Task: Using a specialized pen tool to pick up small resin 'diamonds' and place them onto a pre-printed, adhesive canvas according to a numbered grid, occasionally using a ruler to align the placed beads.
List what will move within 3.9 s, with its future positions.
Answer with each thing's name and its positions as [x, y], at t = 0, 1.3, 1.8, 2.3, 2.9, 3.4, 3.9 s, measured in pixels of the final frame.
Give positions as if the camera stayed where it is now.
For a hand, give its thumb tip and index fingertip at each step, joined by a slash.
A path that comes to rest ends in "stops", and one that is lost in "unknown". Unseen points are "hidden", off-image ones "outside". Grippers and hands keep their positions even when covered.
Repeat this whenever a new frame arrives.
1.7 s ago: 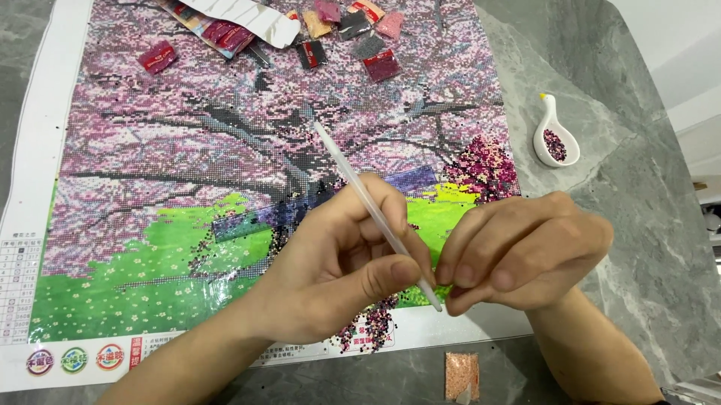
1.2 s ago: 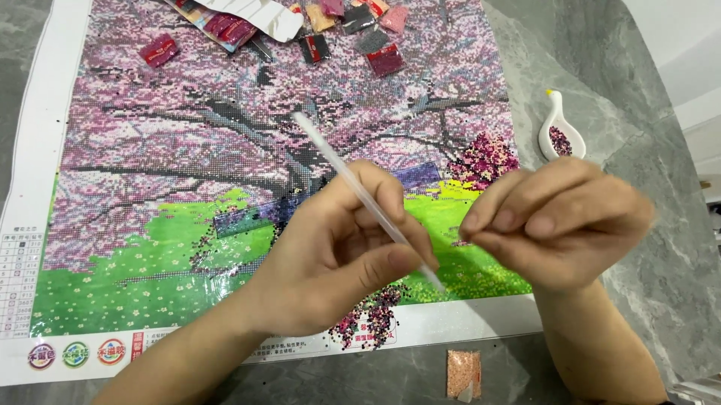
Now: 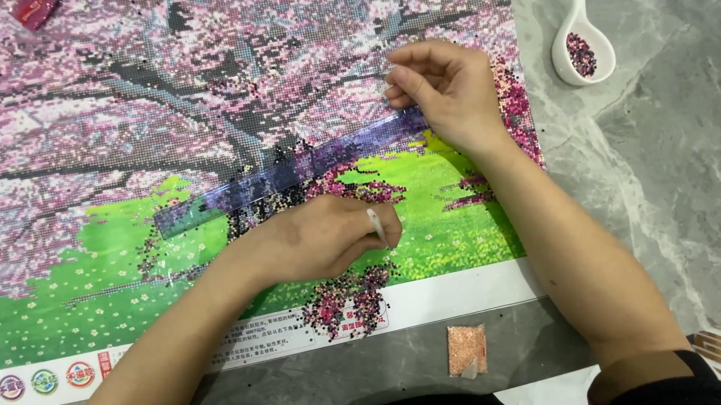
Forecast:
translucent white diamond painting pen: [376, 224] [238, 109] [274, 121] [281, 128] [252, 110] [280, 123] [272, 118]
transparent purple ruler: [302, 169] [338, 158] [337, 159] [257, 151] [276, 138] [276, 129] [275, 129]
left hand: [382, 243]/[389, 242] [310, 156]/[304, 139] [322, 150]/[316, 139] [322, 151]/[320, 142] [303, 133]/[298, 121] [315, 146]/[313, 129] [312, 141]/[310, 127]
right hand: [392, 76]/[387, 59] [358, 130]/[346, 134] [367, 118]/[342, 141] [372, 102]/[347, 119] [376, 103]/[348, 118] [375, 103]/[349, 111] [370, 106]/[346, 117]

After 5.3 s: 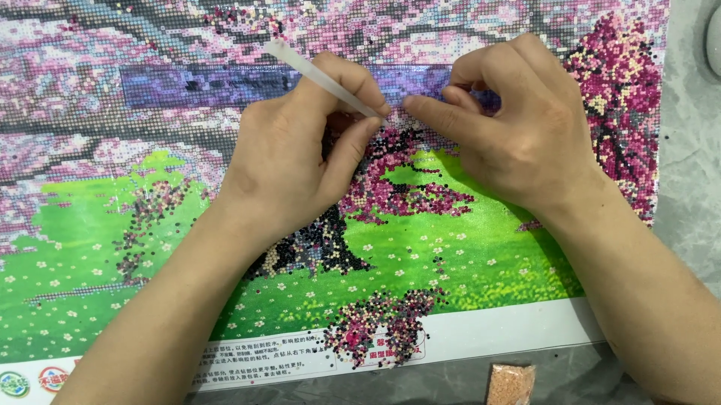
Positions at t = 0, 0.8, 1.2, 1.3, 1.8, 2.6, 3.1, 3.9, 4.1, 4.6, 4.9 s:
transparent purple ruler: [295, 85] [284, 90] hidden [276, 95] [270, 99] hidden [248, 191] [330, 282] [404, 325] [432, 278] [442, 255]
left hand: [371, 123]/[370, 103] [370, 120]/[369, 100] [370, 118]/[369, 98] [371, 118]/[369, 99] [371, 116]/[369, 97] [144, 34]/[141, 15] [253, 113]/[241, 62] [254, 159]/[272, 122] [344, 145]/[372, 147] [348, 127]/[350, 140] [366, 119]/[361, 124]
right hand: [450, 82]/[409, 95] [442, 84]/[407, 97] [434, 94]/[397, 105] [430, 99]/[395, 110] [420, 107]/[392, 118] [417, 118]/[394, 127] [473, 87]/[422, 91] [431, 144]/[412, 135] [428, 146]/[413, 140] stops

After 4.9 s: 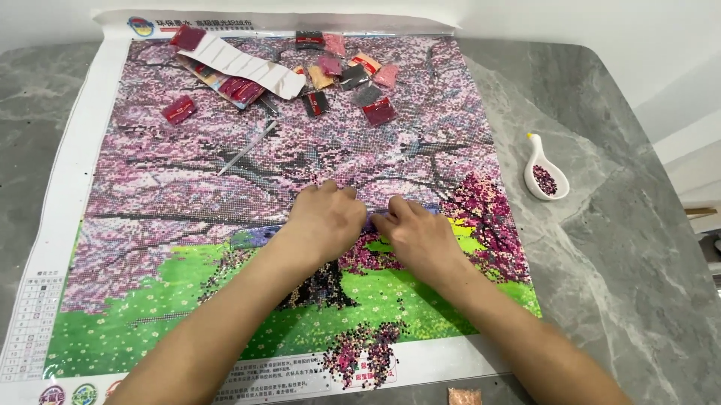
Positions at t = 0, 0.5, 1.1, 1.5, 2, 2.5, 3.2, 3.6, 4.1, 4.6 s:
translucent white diamond painting pen: [247, 147] [247, 147] [247, 147] [264, 130] [326, 197] [319, 278] [329, 276] [340, 252] [324, 253] [328, 265]
transparent purple ruler: [370, 219] [337, 223] [342, 230] [347, 217] stops
left hand: [354, 215]/[352, 221] [307, 212]/[307, 231] [225, 162]/[225, 140] [232, 168]/[232, 152] [384, 231]/[379, 215] [396, 279]/[392, 284] [400, 281]/[394, 282] [404, 280]/[384, 261] [391, 276]/[382, 268] [401, 280]/[389, 275]
right hand: [383, 224]/[379, 225] [382, 226]/[379, 229] [387, 225]/[381, 228] [398, 206]/[390, 201] [428, 231]/[425, 213] [427, 285]/[462, 244] [428, 286]/[464, 246] [427, 289]/[460, 252] [430, 296]/[466, 261] [422, 298]/[448, 266]

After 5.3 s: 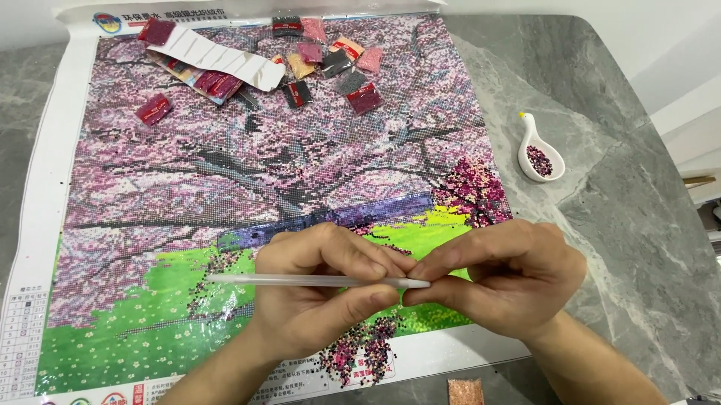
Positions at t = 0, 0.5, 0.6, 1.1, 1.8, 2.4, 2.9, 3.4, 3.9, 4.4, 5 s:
translucent white diamond painting pen: [317, 281] [282, 259] [281, 279] [334, 282] [349, 280] [368, 279] [339, 253] [276, 245] [253, 246] [246, 241] [200, 247]
left hand: [391, 294]/[374, 279] [364, 279]/[354, 264] [372, 295]/[369, 287] [359, 286]/[366, 278] [367, 283]/[374, 275] [381, 269]/[385, 266] [378, 271]/[377, 262] [318, 272]/[305, 256] [303, 268]/[290, 252] [296, 262]/[284, 245] [264, 264]/[256, 249]
right hand: [411, 295]/[430, 262] [399, 252]/[412, 224] [382, 225]/[388, 202] [370, 212]/[366, 198] [368, 211]/[365, 197] [367, 210]/[364, 196] [367, 211]/[364, 196] [366, 212]/[364, 198] [385, 214]/[373, 214] [431, 262]/[400, 260] [440, 262]/[404, 262]

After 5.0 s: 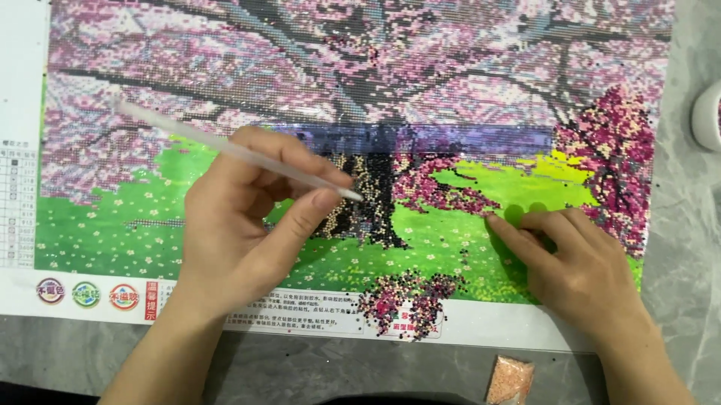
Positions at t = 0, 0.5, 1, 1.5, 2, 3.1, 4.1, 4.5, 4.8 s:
translucent white diamond painting pen: [238, 151] [191, 243] [216, 244] [241, 237] [245, 229] [238, 223] stops
left hand: [331, 196]/[321, 171] [266, 252]/[253, 238] [274, 235]/[271, 224] [288, 227]/[282, 214] [291, 220]/[287, 208] stops
right hand: [540, 228]/[494, 217] [540, 230]/[493, 224] [540, 261]/[489, 250] [542, 258]/[491, 256] [538, 267]/[492, 254] [535, 273]/[493, 253] [532, 269]/[491, 253] [537, 268]/[493, 253] [538, 267]/[492, 254]

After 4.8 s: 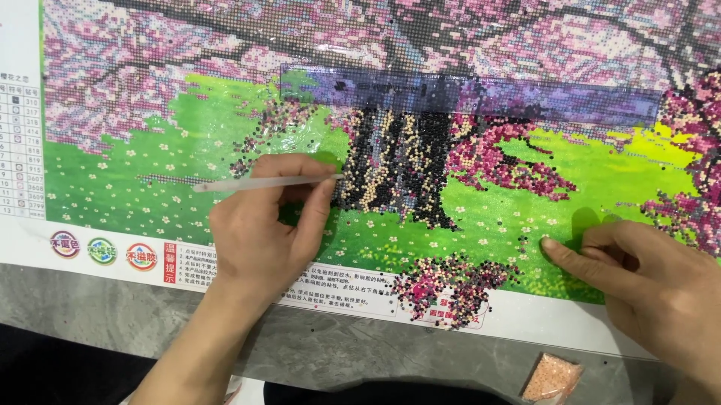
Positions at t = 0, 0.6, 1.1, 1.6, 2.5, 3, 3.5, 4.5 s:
translucent white diamond painting pen: [268, 182] [276, 182] [456, 306] [542, 310] [611, 360] [219, 183] [258, 186] [273, 191]
left hand: [330, 181]/[323, 171] [333, 186]/[328, 171] [576, 325]/[575, 303] [645, 346]/[639, 323] outside/[682, 402] [304, 184]/[302, 170] [322, 184]/[316, 166] [325, 183]/[327, 173]
right hand: [604, 258]/[551, 239] [582, 264]/[554, 245] outside [712, 361]/[679, 350] outside/[710, 404] outside [642, 248]/[627, 242] [626, 256]/[615, 249]

